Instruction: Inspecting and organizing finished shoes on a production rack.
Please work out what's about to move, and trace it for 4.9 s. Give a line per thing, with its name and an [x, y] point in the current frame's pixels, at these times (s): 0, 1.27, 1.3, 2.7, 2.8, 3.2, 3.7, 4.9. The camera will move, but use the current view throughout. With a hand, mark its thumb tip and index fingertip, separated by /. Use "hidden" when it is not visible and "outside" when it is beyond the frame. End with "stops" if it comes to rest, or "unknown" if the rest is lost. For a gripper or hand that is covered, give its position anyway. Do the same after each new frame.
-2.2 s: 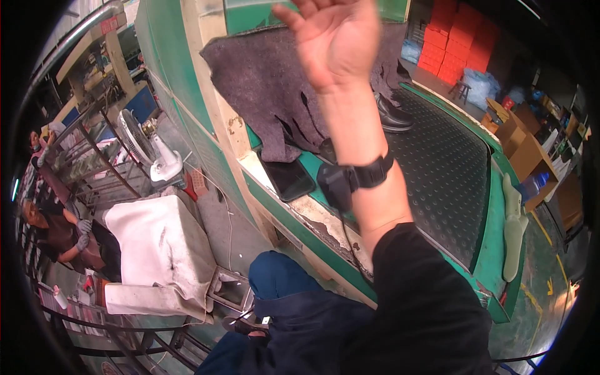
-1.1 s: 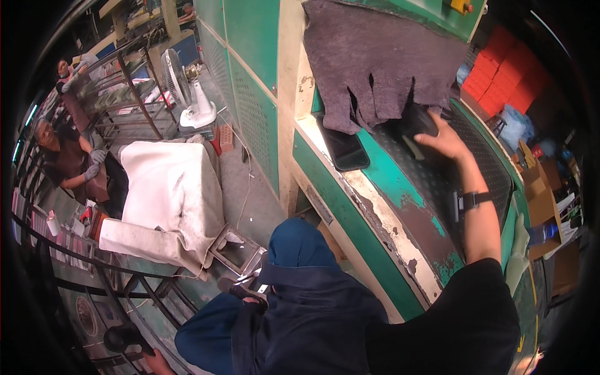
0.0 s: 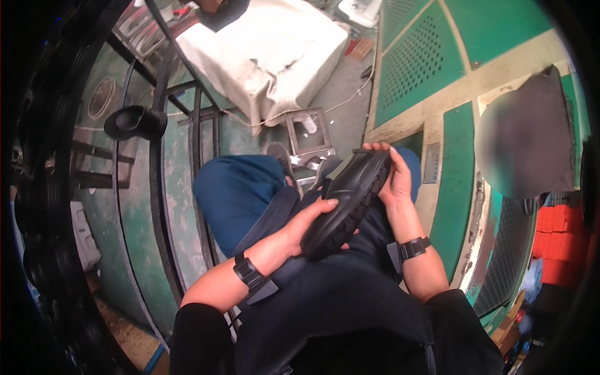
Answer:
black leather slip-on shoe: [347, 202] [325, 198] [325, 197] [318, 204] [316, 210] [320, 191] [339, 194] [294, 174]
left hand: [336, 199]/[355, 203] [326, 156]/[321, 145] [325, 156]/[320, 145] [319, 144]/[330, 147] [318, 148]/[330, 150] [318, 146]/[325, 145] [332, 204]/[317, 180] [298, 188]/[294, 132]
right hand: [397, 145]/[385, 142] [349, 146]/[332, 151] [348, 147]/[332, 152] [324, 151]/[314, 156] [325, 153]/[315, 157] [343, 131]/[325, 144] [353, 113]/[333, 121] [340, 130]/[302, 133]

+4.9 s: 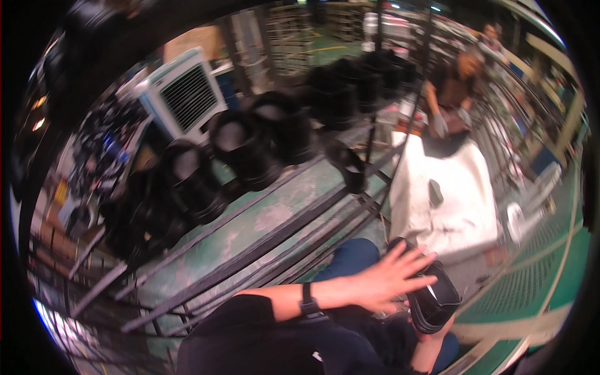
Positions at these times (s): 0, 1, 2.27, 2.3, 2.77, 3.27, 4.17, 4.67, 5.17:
black leather slip-on shoe: [427, 289] outside hidden hidden [31, 125] [31, 125] [31, 125] [31, 125] hidden
black leather slip-on shoe: hidden [78, 34] [78, 34] [78, 34] [69, 48] [74, 40] [78, 46] hidden hidden
left hand: [397, 303]/[430, 275] [404, 335]/[397, 328] unknown
right hand: [446, 295]/[427, 279] [455, 315]/[469, 262] [407, 288]/[405, 276] [406, 289]/[404, 277] [395, 293]/[394, 283] [388, 297]/[391, 286] [386, 306]/[390, 295] [382, 314]/[386, 304] [397, 311]/[398, 305]

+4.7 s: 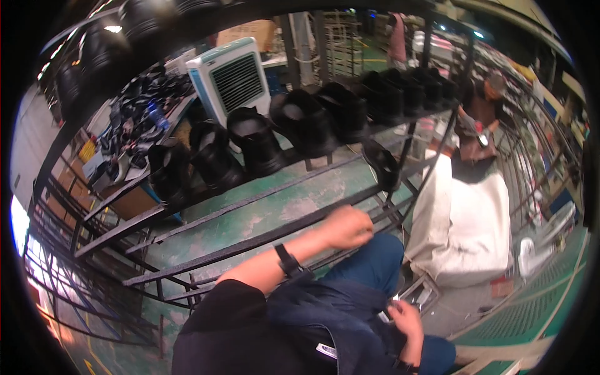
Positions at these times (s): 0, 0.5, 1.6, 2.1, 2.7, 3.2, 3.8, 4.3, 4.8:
black leather slip-on shoe: hidden hidden hidden hidden hidden hidden [384, 337] [378, 322] [370, 314]
left hand: [370, 237]/[370, 230] [385, 203]/[388, 185] [385, 200]/[387, 191] [411, 265]/[414, 258] [414, 265]/[418, 261] [448, 350]/[479, 341] [405, 319]/[407, 309] [405, 297]/[397, 300] [437, 286]/[431, 294]
right hand: [390, 309]/[395, 302] [404, 309]/[405, 304] unknown

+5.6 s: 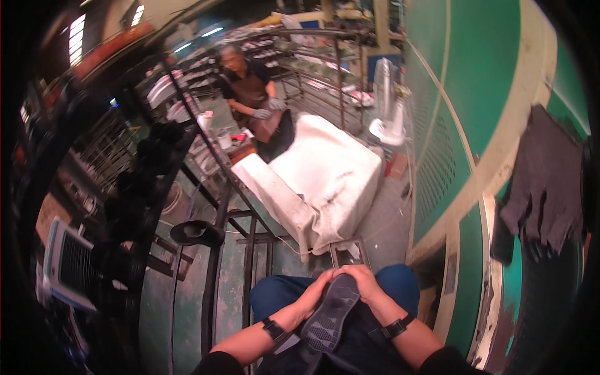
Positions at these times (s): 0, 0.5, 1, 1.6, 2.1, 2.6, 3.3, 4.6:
black leather slip-on shoe: [331, 312] [348, 309] [299, 289] [319, 296] [156, 283] hidden hidden hidden
black leather slip-on shoe: hidden hidden hidden hidden hidden hidden [565, 261] [533, 300]
green plastic shoe last: hidden hidden [349, 278] [264, 214] hidden hidden hidden hidden
left hand: [329, 276]/[343, 281] [322, 311]/[343, 311] [271, 336]/[296, 293] [277, 337]/[265, 300] outside unknown
right hand: [346, 266]/[335, 274] [361, 248]/[347, 256] [378, 280]/[351, 288] [311, 275]/[287, 287] [252, 313]/[232, 283] [237, 355]/[226, 349] [499, 207]/[484, 198] [541, 288]/[547, 280]

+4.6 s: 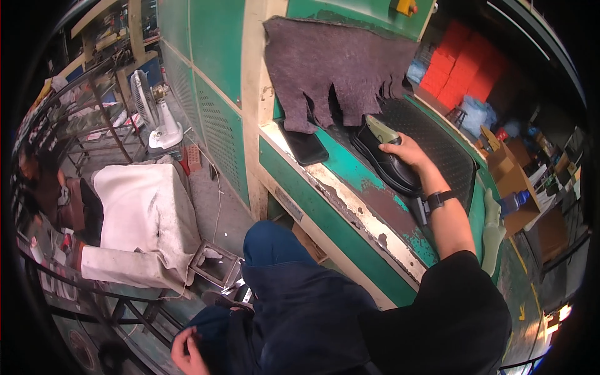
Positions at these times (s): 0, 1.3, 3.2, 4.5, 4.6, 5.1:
black leather slip-on shoe: [386, 161] [245, 312] [237, 307] [165, 357] [167, 363] outside
green plastic shoe last: [382, 130] hidden hidden [166, 234] [128, 208] [129, 244]
left hand: [191, 335]/[190, 328] [228, 324]/[233, 312] [226, 315]/[240, 305] outside/[177, 349] outside/[169, 361] outside
right hand: [383, 149]/[386, 140] [228, 259]/[226, 268] [206, 243]/[202, 268] [176, 240]/[167, 258] [152, 226]/[142, 242] [191, 370]/[182, 372]

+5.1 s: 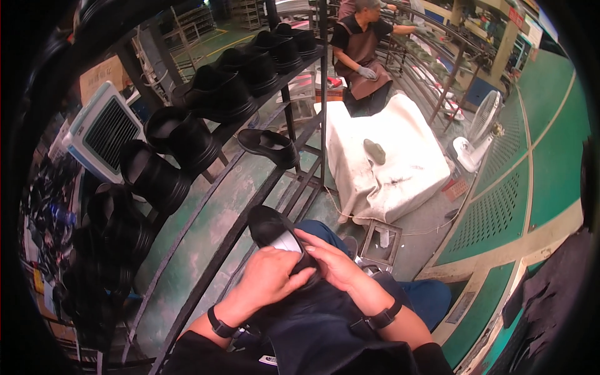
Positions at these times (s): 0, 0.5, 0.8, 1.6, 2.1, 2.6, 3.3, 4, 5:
black leather slip-on shoe: [279, 242] [231, 186] [230, 188] [240, 193] [240, 190] stops
black leather slip-on shoe: hidden hidden hidden hidden [522, 357] [522, 357] [517, 358] hidden [363, 293]
black leather slip-on shoe: [268, 147] [268, 147] [268, 147] [278, 137] stops
left hand: [310, 273]/[292, 268] [259, 197]/[249, 196] [290, 176]/[274, 153] [256, 207]/[240, 185] [254, 201]/[230, 188] [322, 228]/[323, 220] [351, 244]/[358, 236] [438, 323]/[464, 295] [359, 279]/[362, 280]
right hand: [309, 249]/[297, 234] [354, 242]/[340, 241] [366, 239]/[353, 236] [371, 243]/[360, 242] [416, 233]/[406, 229] unknown

